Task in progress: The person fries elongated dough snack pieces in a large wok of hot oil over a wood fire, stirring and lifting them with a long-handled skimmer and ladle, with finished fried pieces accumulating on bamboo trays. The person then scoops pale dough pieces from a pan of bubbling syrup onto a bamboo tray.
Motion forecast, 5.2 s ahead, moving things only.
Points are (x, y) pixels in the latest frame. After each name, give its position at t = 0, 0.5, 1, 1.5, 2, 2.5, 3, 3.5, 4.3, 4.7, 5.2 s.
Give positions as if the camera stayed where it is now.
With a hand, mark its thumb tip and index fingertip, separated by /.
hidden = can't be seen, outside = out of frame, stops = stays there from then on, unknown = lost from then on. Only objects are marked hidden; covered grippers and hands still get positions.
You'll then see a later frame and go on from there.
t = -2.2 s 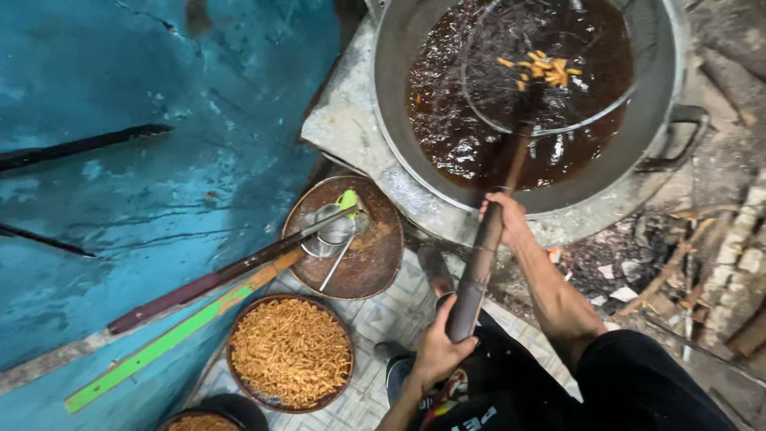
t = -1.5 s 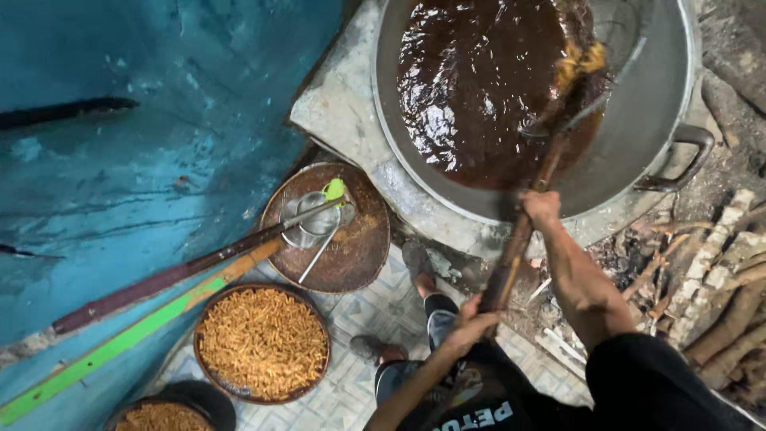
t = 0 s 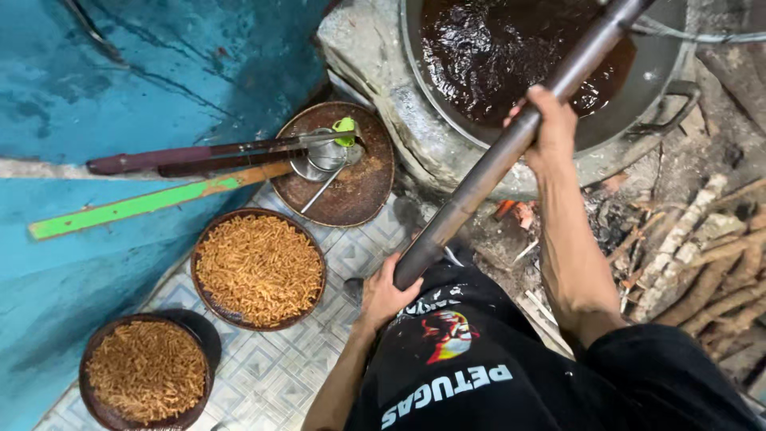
long-handled wire mesh skimmer: (604, 38) (541, 77) (564, 55) (461, 147) (344, 294) (273, 330) (270, 355) (275, 346) (267, 310) (284, 276) (281, 305)
scoop of golden fried dough sticks: hidden outside outside (503, 65) (341, 233) hidden hidden hidden hidden hidden hidden
left hand: (416, 281)/(395, 254) (408, 267)/(384, 255) (414, 259)/(390, 253) (385, 340)/(361, 325) outside outside outside outside (402, 416)/(384, 410) (425, 340)/(418, 330) (183, 306)/(181, 304)
right hand: (526, 99)/(527, 102) (474, 138)/(475, 141) (485, 118)/(489, 121) (419, 204)/(424, 204) (334, 349)/(346, 341) (281, 379)/(295, 368) (288, 405)/(294, 403) (288, 417)/(290, 417) (304, 329)/(308, 330) (340, 299)/(341, 291) (359, 351)/(357, 341)

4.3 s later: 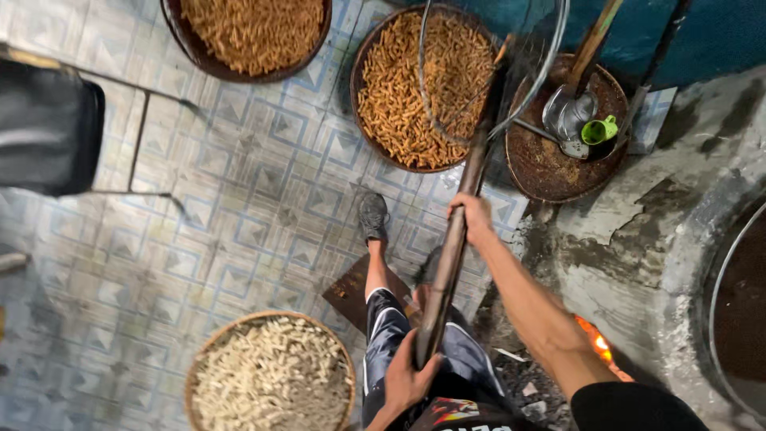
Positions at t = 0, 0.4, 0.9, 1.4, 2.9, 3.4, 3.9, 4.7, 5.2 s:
long-handled wire mesh skimmer: (479, 150) (553, 160) (573, 177) (577, 155) (607, 164) (610, 162) (612, 170) (702, 267) outside
left hand: (437, 358)/(415, 330) (506, 339)/(503, 325) (548, 50)/(540, 46) outside/(590, 5) (644, 39)/(655, 20) (636, 46)/(636, 36) (521, 118)/(517, 124) (504, 169)/(504, 167) outside
right hand: (453, 199)/(452, 203) (542, 233)/(546, 229) (557, 292)/(554, 282) (545, 275)/(545, 267) (565, 268)/(567, 262) (573, 266)/(573, 258) (579, 263)/(586, 257) (636, 369)/(645, 368) outside

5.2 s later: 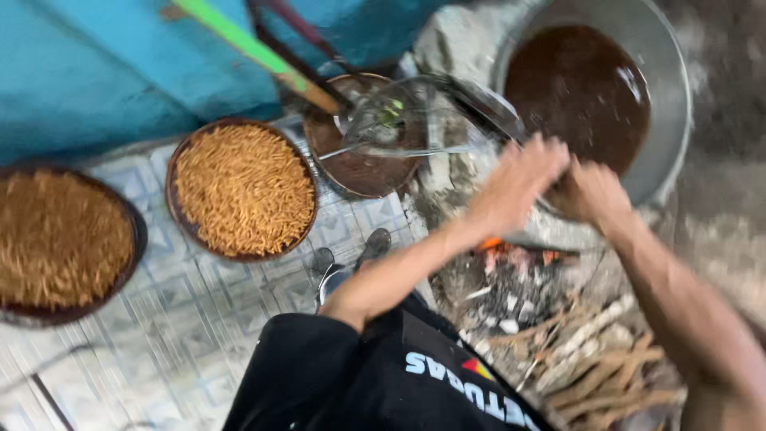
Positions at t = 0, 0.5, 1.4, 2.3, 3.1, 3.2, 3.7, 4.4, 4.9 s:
long-handled wire mesh skimmer: (503, 132) (467, 108) (504, 35) (525, 5) outside outside outside outside outside
ladle with maroon handle: (326, 50) (326, 50) (326, 50) (326, 131) (339, 151) (338, 152) (357, 155) (373, 151) (378, 157)
left hand: (515, 189)/(561, 157) (748, 121)/outside outside (272, 134)/(264, 135) (297, 188)/(296, 185) (303, 188)/(302, 184) (331, 191)/(331, 187) (351, 191)/(349, 188) (368, 192)/(364, 188)
right hand: (550, 196)/(571, 173) (494, 117)/(497, 118) (572, 31)/(606, 11) (644, 7)/outside outside outside outside outside outside

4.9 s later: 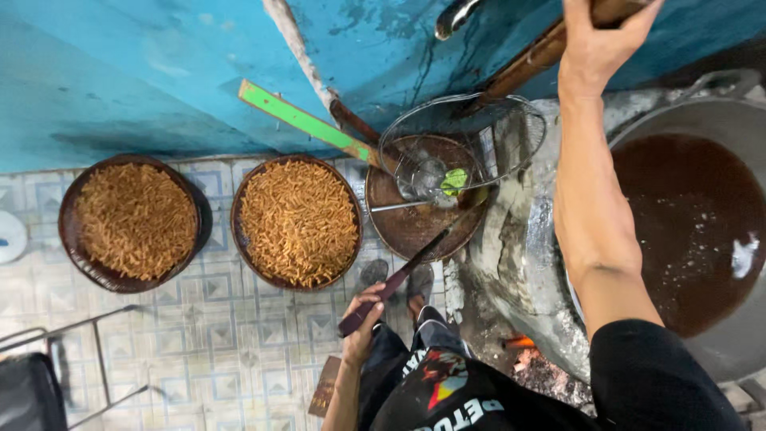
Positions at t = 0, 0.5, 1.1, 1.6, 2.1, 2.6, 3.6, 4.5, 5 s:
long-handled wire mesh skimmer: (503, 84) (510, 73) (513, 74) (508, 82) (498, 94) (509, 83) (464, 85) (465, 71) (467, 74)
ladle with maroon handle: (407, 267) (433, 267) (441, 270) (439, 275) (436, 277) (440, 272) (427, 267) (427, 261) (428, 269)
left hand: (382, 307)/(380, 303) (416, 317)/(415, 310) (425, 327)/(422, 313) (427, 330)/(423, 312) (427, 329)/(423, 311) (424, 326)/(421, 311) (417, 324)/(413, 308) (419, 317)/(416, 302) (421, 325)/(418, 309)
right hand: outside outside (555, 26)/outside (564, 34)/(617, 5) (579, 40)/(615, 20) (571, 30)/(607, 11) (470, 49)/(498, 25) outside outside

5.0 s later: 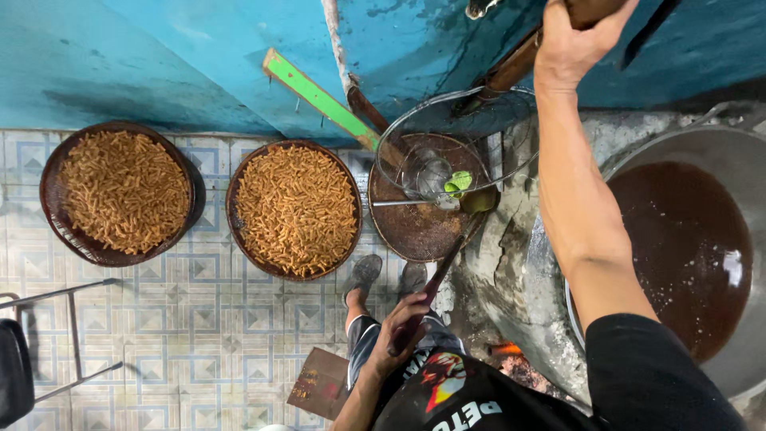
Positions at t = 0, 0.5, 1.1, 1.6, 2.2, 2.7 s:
long-handled wire mesh skimmer: (505, 74) (506, 92) (519, 90) (540, 86) (528, 79) (542, 74)
ladle with maroon handle: (440, 272) (441, 270) (444, 264) (440, 263) (445, 259) (454, 262)
right hand: outside (507, 62)/(550, 33) (645, 6)/outside outside (612, 0)/outside (590, 14)/outside

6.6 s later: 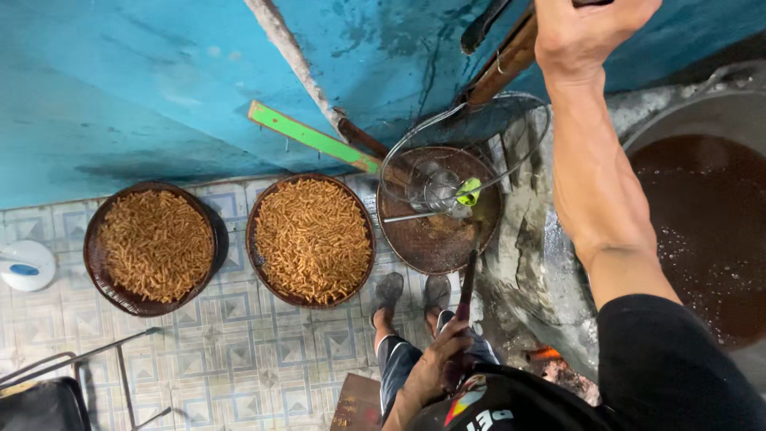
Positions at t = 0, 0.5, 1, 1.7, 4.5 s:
long-handled wire mesh skimmer: (491, 81) hidden hidden (490, 82) (457, 138)
ladle with maroon handle: (468, 285) (469, 285) (467, 287) (469, 287) (448, 290)

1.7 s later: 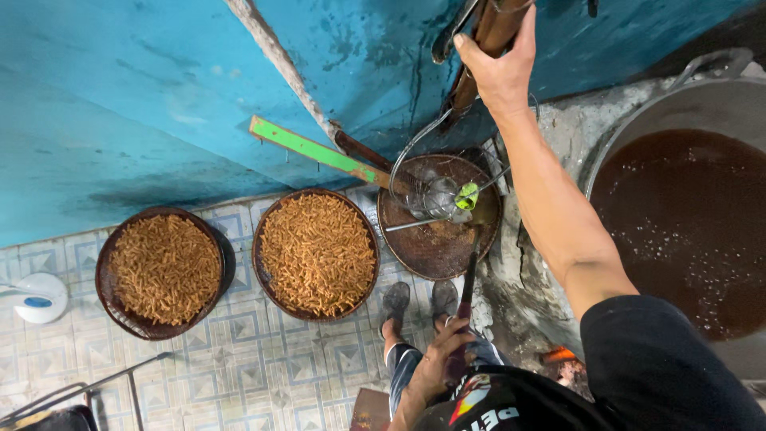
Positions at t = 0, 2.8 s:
long-handled wire mesh skimmer: (469, 84) (445, 140)
ladle with maroon handle: (469, 281) (450, 287)
right hand: (458, 39)/(499, 0) (369, 119)/(387, 106)

